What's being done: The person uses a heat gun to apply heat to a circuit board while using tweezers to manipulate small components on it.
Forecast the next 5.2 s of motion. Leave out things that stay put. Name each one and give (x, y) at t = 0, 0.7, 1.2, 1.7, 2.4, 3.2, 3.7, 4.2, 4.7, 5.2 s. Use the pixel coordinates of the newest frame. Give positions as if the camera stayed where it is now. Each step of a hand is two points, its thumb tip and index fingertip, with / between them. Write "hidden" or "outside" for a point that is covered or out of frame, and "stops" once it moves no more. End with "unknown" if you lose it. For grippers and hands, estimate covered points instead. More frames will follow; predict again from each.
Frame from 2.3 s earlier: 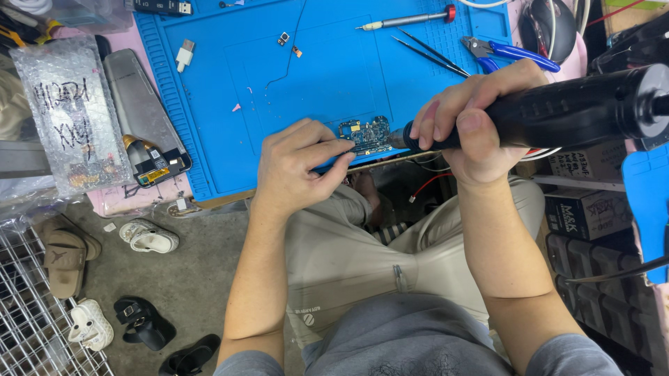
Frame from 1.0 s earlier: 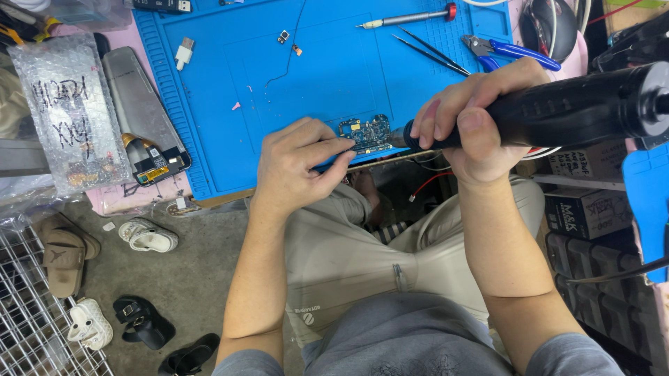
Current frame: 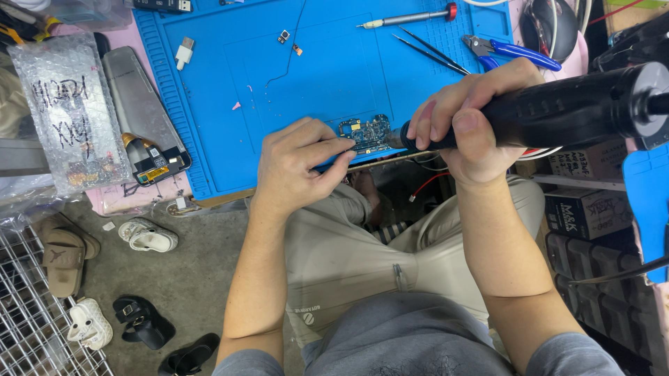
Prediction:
black heat gun: (536, 115) (538, 115) (538, 115) (538, 115) (538, 114) (538, 114) (539, 115) (542, 117) (548, 121) (557, 125)
right hand: (462, 113)/(479, 99) (463, 116)/(479, 102) (463, 116)/(479, 102) (464, 115)/(480, 101) (466, 114)/(480, 103) (468, 114)/(480, 100) (465, 114)/(479, 102) (472, 115)/(482, 103) (485, 113)/(491, 102) (507, 116)/(514, 102)

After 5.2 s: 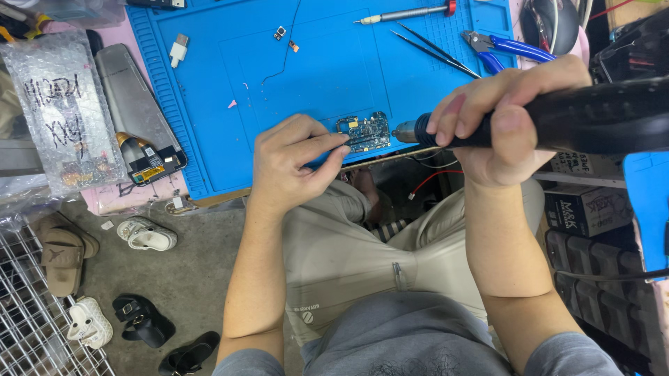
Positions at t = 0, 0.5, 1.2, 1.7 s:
black heat gun: (559, 120) (573, 125) (580, 130) (583, 135)
black tweezers: (339, 144) (319, 130) (307, 102) (294, 104)
tiny black chip: hidden (355, 115) (348, 95) (351, 96)
left hand: (344, 146)/(344, 140) (326, 131)/(323, 120) (313, 105)/(311, 96) (305, 110)/(300, 95)
right hand: (507, 112)/(514, 97) (556, 112)/(552, 97) (556, 117)/(555, 103) (569, 121)/(566, 107)

